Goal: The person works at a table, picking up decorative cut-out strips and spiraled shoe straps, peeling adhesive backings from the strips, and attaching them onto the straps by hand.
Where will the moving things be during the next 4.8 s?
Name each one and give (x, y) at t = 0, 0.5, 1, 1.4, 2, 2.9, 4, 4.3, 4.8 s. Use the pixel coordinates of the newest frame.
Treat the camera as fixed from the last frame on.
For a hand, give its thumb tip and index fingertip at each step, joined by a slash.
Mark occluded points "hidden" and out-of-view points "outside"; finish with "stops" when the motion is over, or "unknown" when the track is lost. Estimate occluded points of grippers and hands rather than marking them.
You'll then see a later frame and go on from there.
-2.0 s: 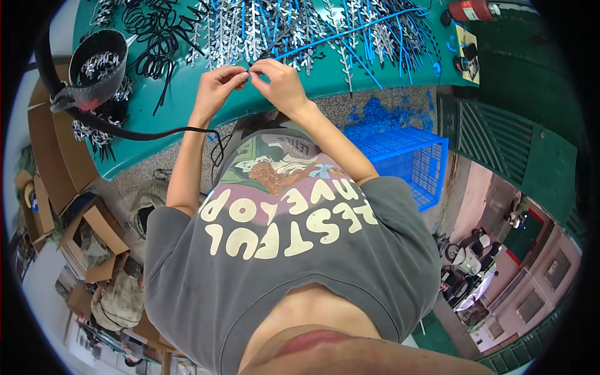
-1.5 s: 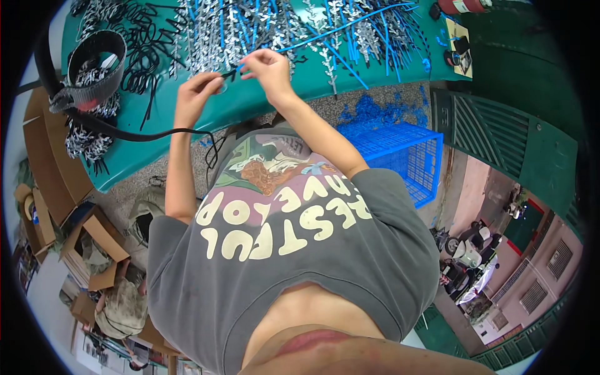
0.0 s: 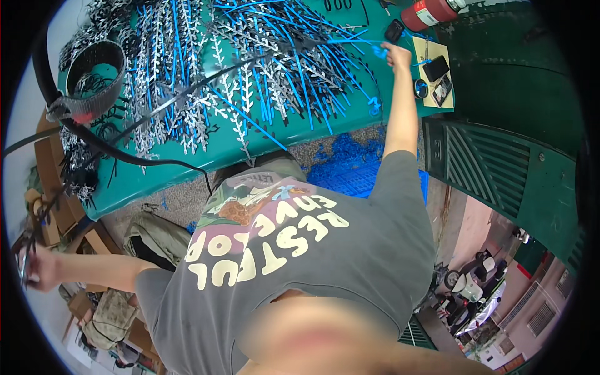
silver leaf-pattern cut-out strip: (109, 210) (66, 323) (128, 254) (179, 226) (243, 193) (152, 178) (178, 264) (169, 270) (158, 277)
black spiral shoe strap: hidden hidden hidden hidden (132, 90) (130, 142) (161, 248) (149, 254) (145, 262)
right hand: (383, 43)/(382, 46) (327, 138)/(337, 130) (129, 252)/(125, 244) (177, 225)/(175, 220) (240, 202)/(241, 198) (155, 192)/(158, 184) (183, 266)/(184, 267) (176, 274)/(177, 278) (171, 276)/(171, 282)

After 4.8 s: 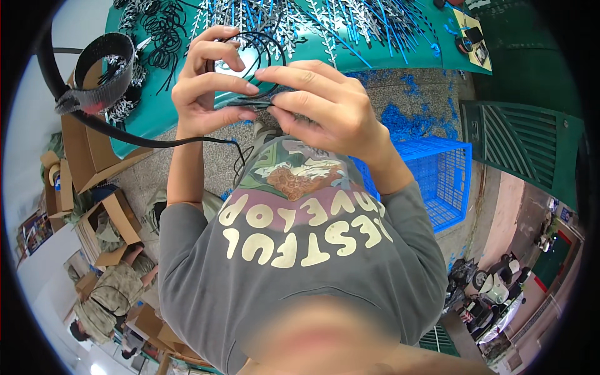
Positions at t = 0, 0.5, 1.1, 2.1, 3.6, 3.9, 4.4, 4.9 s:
silver leaf-pattern cut-out strip: (258, 101) (261, 100) (275, 60) (272, 53) (280, 76) (283, 75) (280, 75) (277, 75)
black spiral shoe strap: (255, 62) (255, 62) (254, 59) (263, 80) (280, 85) (281, 90) (279, 91) (279, 95)
left hand: (257, 122)/(252, 88) (254, 119)/(251, 89) (250, 60)/(249, 51) (225, 43)/(242, 44) (252, 80)/(254, 72) (251, 80)/(253, 73) stops
right hand: (280, 106)/(287, 102) (280, 106)/(286, 100) (285, 81)/(286, 60) (299, 53)/(324, 13) (303, 76)/(311, 62) (309, 73)/(316, 58) unknown

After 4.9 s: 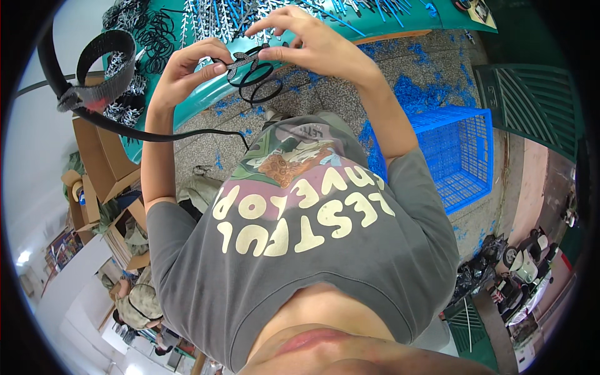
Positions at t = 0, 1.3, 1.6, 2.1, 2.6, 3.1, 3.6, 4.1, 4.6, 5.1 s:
silver leaf-pattern cut-out strip: (248, 58) (271, 46) (271, 48) (269, 54) (263, 51) (266, 30) (267, 48) (272, 48) (261, 57) (268, 51)
black spiral shoe strap: (255, 77) (271, 61) (268, 61) (274, 72) (273, 75) (262, 50) (256, 61) (267, 72) (274, 80) (274, 65)
left hand: (224, 71)/(228, 65) (237, 67)/(240, 57) (234, 71)/(238, 59) (235, 80)/(243, 66) (237, 68)/(246, 60) (256, 36)/(262, 27) (242, 53)/(243, 48) (235, 66)/(237, 64) (232, 72)/(239, 65) (249, 61)/(252, 55)
right hand: (263, 58)/(258, 34) (302, 40)/(309, 34) (302, 45)/(309, 35) (293, 42)/(293, 25) (283, 57)/(278, 46) (270, 43)/(273, 27) (292, 52)/(293, 44) (302, 41)/(305, 29) (285, 55)/(282, 49) (291, 52)/(292, 33)

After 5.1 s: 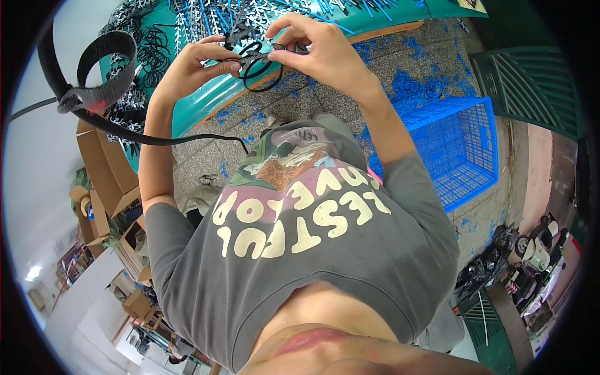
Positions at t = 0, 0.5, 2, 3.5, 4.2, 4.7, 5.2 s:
silver leaf-pattern cut-out strip: (252, 58) (254, 58) (254, 62) (239, 54) (244, 63) (243, 58) (239, 62)
black spiral shoe strap: (259, 71) (263, 76) (244, 82) (252, 75) (241, 73) (251, 78) (255, 83)
left hand: (235, 70)/(239, 64) (238, 79)/(243, 67) (226, 82)/(221, 77) (241, 75)/(235, 72) (228, 72)/(226, 71) (230, 83)/(227, 79) (229, 85)/(227, 84)
right hand: (273, 57)/(272, 38) (271, 54)/(276, 29) (290, 55)/(289, 42) (258, 60)/(260, 47) (275, 64)/(282, 58) (277, 42)/(280, 36) (266, 51)/(268, 41)

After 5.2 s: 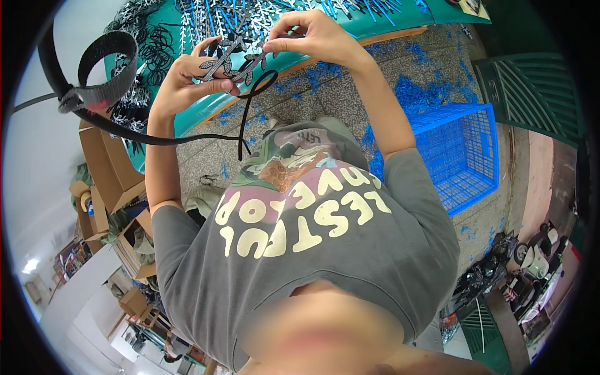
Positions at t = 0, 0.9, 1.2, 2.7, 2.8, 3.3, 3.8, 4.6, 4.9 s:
silver leaf-pattern cut-out strip: (242, 64) (243, 63) (245, 63) (245, 64) (243, 67) (244, 74) (245, 76) (241, 77) (239, 80)
black spiral shoe strap: (257, 85) (253, 80) (247, 82) (250, 90) (250, 93) (247, 96) (254, 102) (260, 103) (262, 105)
left hand: (231, 87)/(230, 86) (228, 84)/(226, 78) (224, 86)/(221, 76) (232, 84)/(231, 74) (231, 86)/(232, 72) (230, 90)/(224, 74) (225, 103)/(227, 85) (227, 103)/(232, 76) (221, 56)/(245, 67)
right hand: (269, 53)/(271, 44) (272, 50)/(270, 53) (285, 53)/(289, 44) (266, 45)/(258, 45) (273, 57)/(271, 60) (281, 75)/(286, 63) (280, 58)/(282, 49) (270, 74)/(264, 71) (261, 86)/(260, 82)

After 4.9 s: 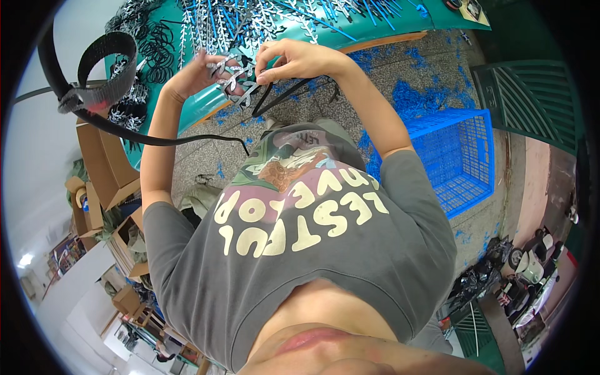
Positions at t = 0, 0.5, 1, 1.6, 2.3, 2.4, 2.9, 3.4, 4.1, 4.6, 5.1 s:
silver leaf-pattern cut-out strip: (239, 78) (261, 57) (244, 59) (241, 65) (240, 69) (239, 71) (234, 78) (237, 73) (239, 65) stops
black spiral shoe strap: (261, 103) (250, 66) (250, 82) (249, 92) (245, 95) (245, 98) (249, 108) (261, 95) (240, 92) (236, 95) (235, 97)
left hand: (223, 53)/(245, 66) (244, 77)/(242, 78) (248, 79)/(247, 74) (239, 88)/(238, 80) (234, 90)/(236, 82) (232, 93)/(234, 84) (230, 104)/(229, 95) (215, 99)/(227, 82) (238, 80)/(238, 76) (237, 83)/(237, 79) (236, 84)/(234, 71)
right hand: (261, 85)/(260, 81) (319, 44)/(317, 46) (316, 19)/(320, 3) (263, 54)/(260, 50) (285, 55)/(286, 46) (283, 55)/(284, 46) (272, 63)/(271, 55) (264, 79)/(262, 71) (283, 50)/(282, 56) (272, 63)/(271, 61) (271, 63)/(263, 52)

